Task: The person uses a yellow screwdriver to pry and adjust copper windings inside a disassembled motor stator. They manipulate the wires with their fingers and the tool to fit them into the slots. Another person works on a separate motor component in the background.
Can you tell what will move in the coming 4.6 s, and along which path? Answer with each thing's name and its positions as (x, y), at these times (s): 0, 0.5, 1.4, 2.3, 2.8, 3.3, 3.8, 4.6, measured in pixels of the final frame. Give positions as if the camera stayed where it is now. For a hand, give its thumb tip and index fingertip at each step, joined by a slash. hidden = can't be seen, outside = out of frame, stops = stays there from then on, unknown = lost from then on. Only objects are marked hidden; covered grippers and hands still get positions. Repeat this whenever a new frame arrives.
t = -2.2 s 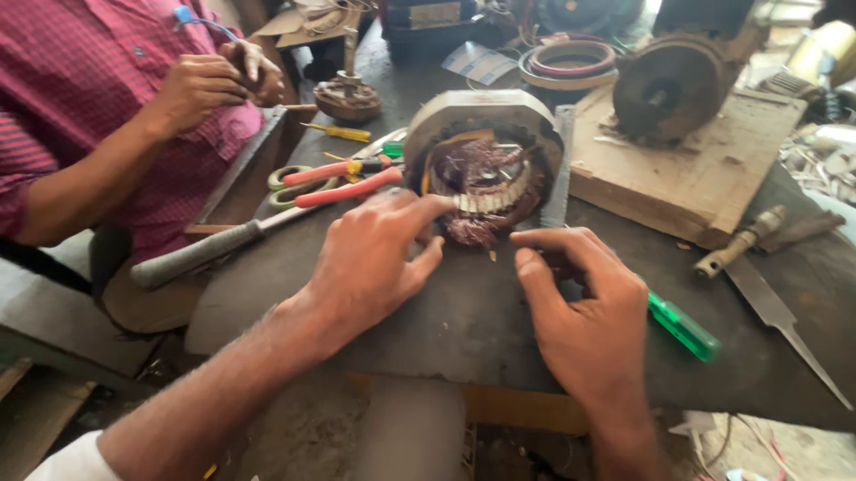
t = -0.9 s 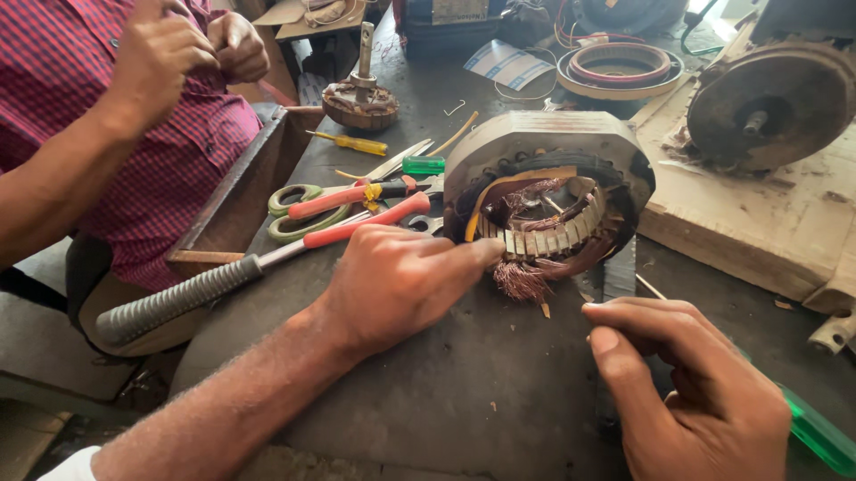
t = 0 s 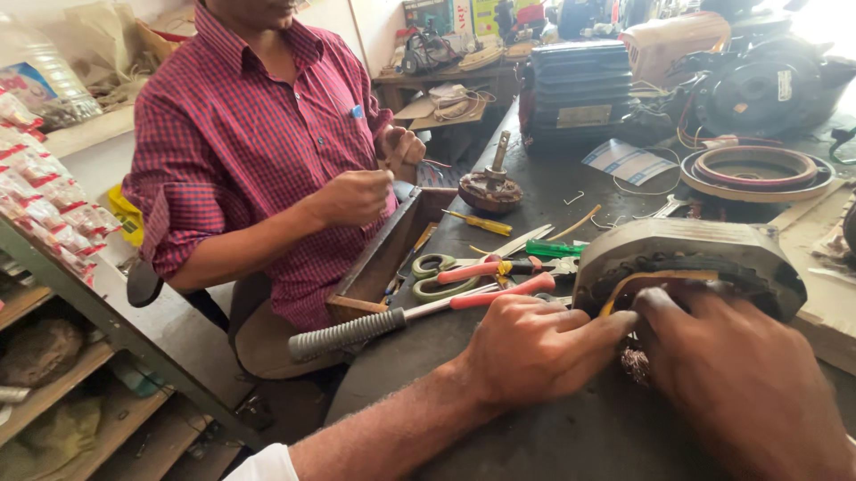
left hand: (606, 346)/(629, 317) (609, 381)/(584, 370) (593, 364)/(617, 341) (609, 391)/(614, 353) (604, 376)/(617, 356) (594, 361)/(611, 337) (589, 353)/(609, 327) (600, 375)/(608, 355)
right hand: (658, 355)/(660, 304) (669, 321)/(686, 310) (675, 304)/(686, 290) (680, 306)/(694, 294) (683, 305)/(694, 293) (653, 322)/(667, 302) (616, 357)/(625, 322) (653, 317)/(670, 301)

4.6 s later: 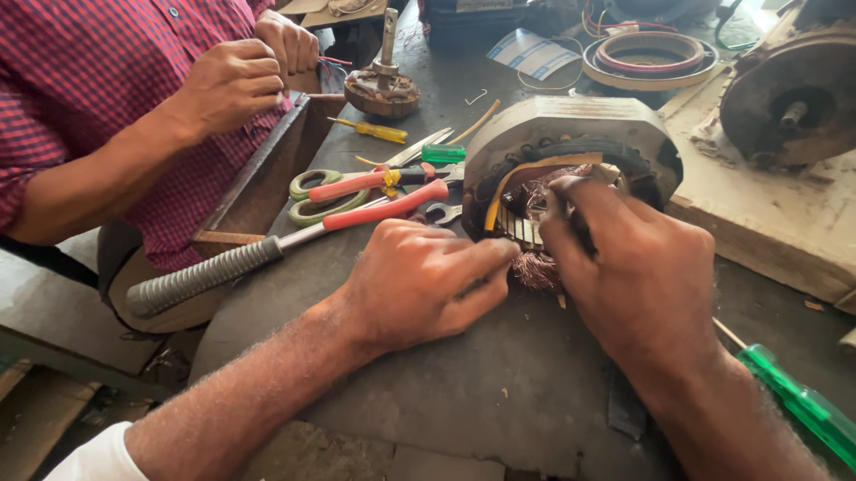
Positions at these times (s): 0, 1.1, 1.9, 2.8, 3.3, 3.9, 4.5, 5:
left hand: (498, 279)/(505, 257) (493, 273)/(505, 249) (481, 259)/(503, 236) (487, 256)/(511, 226) (492, 264)/(505, 228) (485, 259)/(508, 223) (496, 264)/(503, 243) (496, 270)/(494, 250)
right hand: (549, 210)/(566, 191) (548, 213)/(560, 191) (544, 217)/(553, 192) (523, 266)/(529, 230) (534, 217)/(550, 195) (516, 268)/(525, 224) (539, 215)/(558, 198) (530, 255)/(540, 227)

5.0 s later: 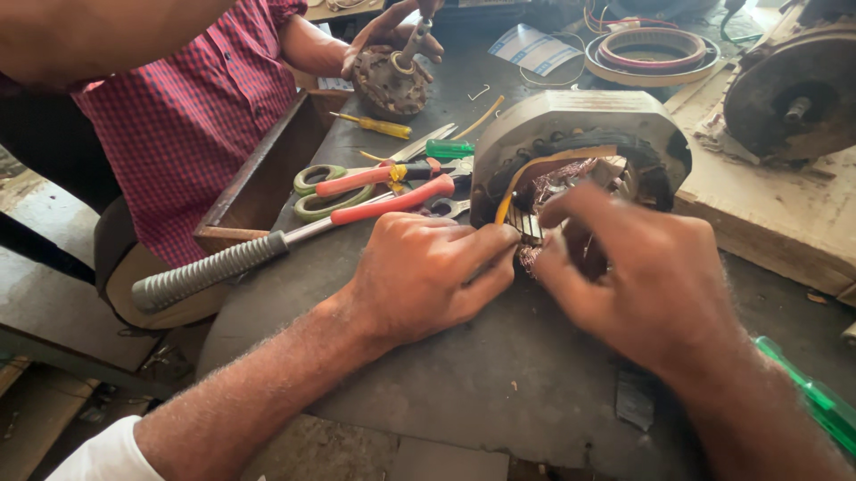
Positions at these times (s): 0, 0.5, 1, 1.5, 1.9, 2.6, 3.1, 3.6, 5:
motor stator with copper windings: (579, 178) (586, 173) (580, 172) (600, 164) (586, 176) stops
left hand: (505, 261)/(504, 241) (506, 256)/(498, 246) (508, 264)/(501, 248) (501, 261)/(500, 237) (506, 262)/(513, 223) (517, 265)/(517, 235) (513, 289)/(506, 272) (509, 257)/(492, 256) (507, 253)/(524, 220)
right hand: (540, 246)/(551, 219) (556, 266)/(533, 231) (564, 264)/(535, 223) (558, 255)/(545, 202) (553, 249)/(539, 216) (543, 251)/(537, 215) (555, 244)/(540, 213) (560, 257)/(541, 222) (543, 251)/(540, 213)

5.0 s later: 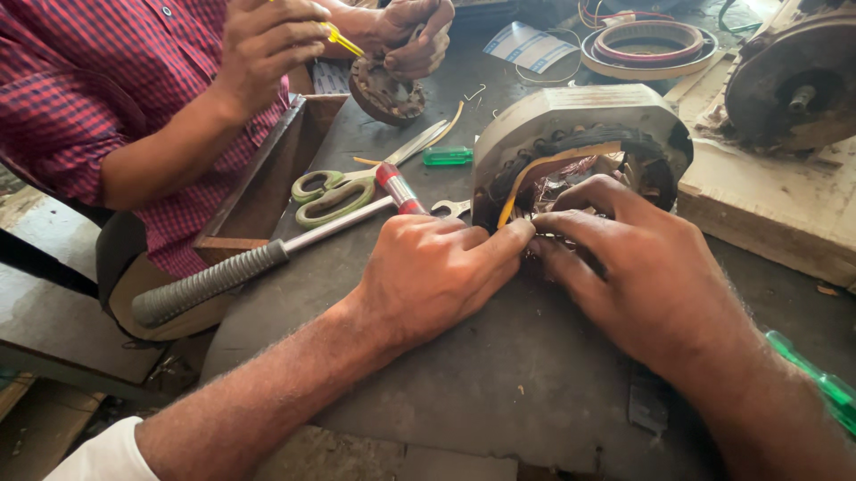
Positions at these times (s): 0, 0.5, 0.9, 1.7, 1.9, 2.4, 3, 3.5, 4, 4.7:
left hand: (508, 257)/(525, 224) (514, 260)/(525, 225) (511, 272)/(528, 237) (515, 254)/(524, 218) (513, 253)/(525, 220) (517, 278)/(527, 246) (524, 286)/(510, 271) (520, 299)/(534, 249) (507, 261)/(520, 229) (507, 262)/(520, 229)
right hand: (546, 255)/(541, 216) (549, 242)/(547, 212) (551, 218)/(557, 190) (538, 261)/(538, 219) (550, 235)/(558, 212) (571, 202)/(588, 187) (555, 237)/(551, 181) (558, 241)/(558, 201) (562, 232)/(566, 195) (574, 240)/(582, 203)

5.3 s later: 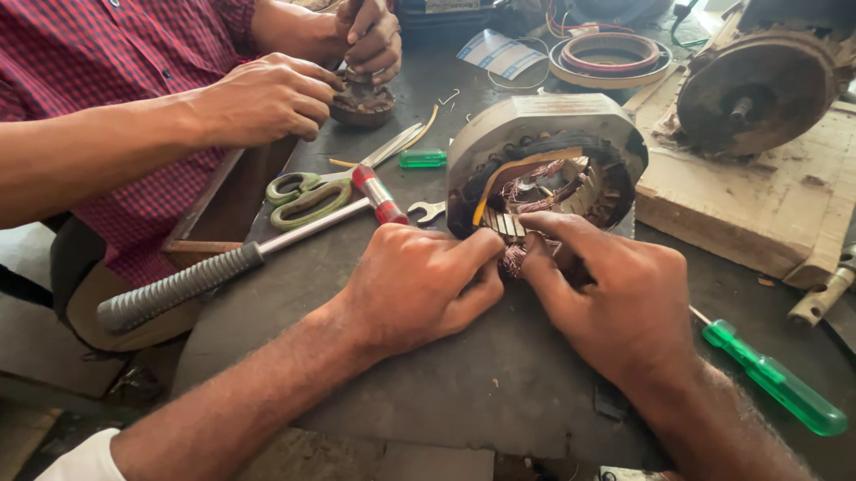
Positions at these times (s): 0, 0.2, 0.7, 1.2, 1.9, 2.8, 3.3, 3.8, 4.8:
left hand: (493, 273)/(486, 254) (491, 283)/(488, 261) (483, 272)/(483, 246) (478, 264)/(476, 247) (496, 275)/(500, 237) (474, 261)/(495, 232) (486, 261)/(495, 233) (486, 259)/(499, 230) (490, 276)/(504, 211)
right hand: (522, 253)/(527, 213) (525, 253)/(527, 217) (512, 287)/(520, 262) (513, 271)/(527, 254) (516, 276)/(521, 247) (517, 280)/(518, 253) (523, 260)/(526, 227) (518, 250)/(510, 222) (522, 251)/(526, 194)

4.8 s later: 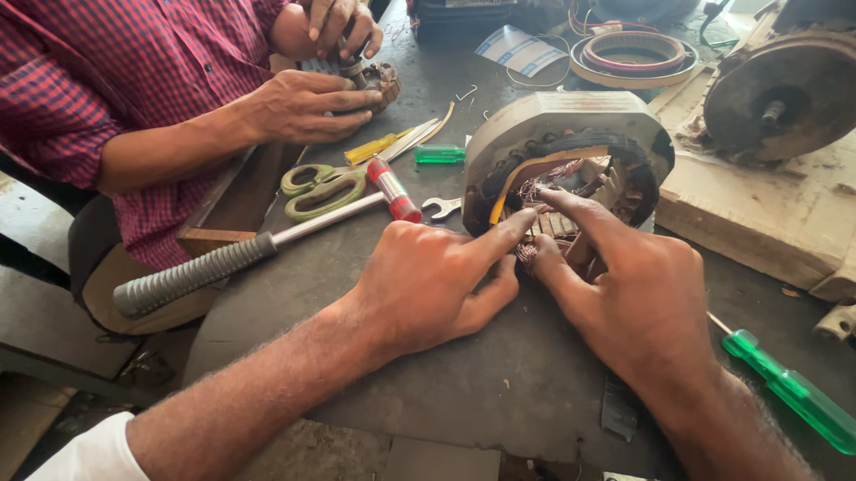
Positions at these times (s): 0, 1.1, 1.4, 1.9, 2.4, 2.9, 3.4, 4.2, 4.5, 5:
motor stator with copper windings: (567, 176) (564, 172) (568, 175) (568, 175) (567, 173) (564, 172) (563, 173) (532, 184) (533, 164) (535, 181)
left hand: (507, 273)/(525, 207) (498, 254)/(506, 228) (496, 254)/(515, 221) (497, 250)/(520, 215) (511, 264)/(502, 247) (510, 273)/(509, 252) (500, 264)/(519, 222) (481, 265)/(495, 230) (473, 272)/(487, 227) (497, 295)/(482, 287)
right hand: (540, 249)/(548, 191) (558, 214)/(567, 188) (525, 259)/(534, 209) (525, 256)/(528, 215) (537, 211)/(544, 188) (567, 203)/(573, 179) (561, 209)/(563, 189) (567, 205)/(573, 183) (539, 202)/(556, 176) (539, 207)/(555, 173)

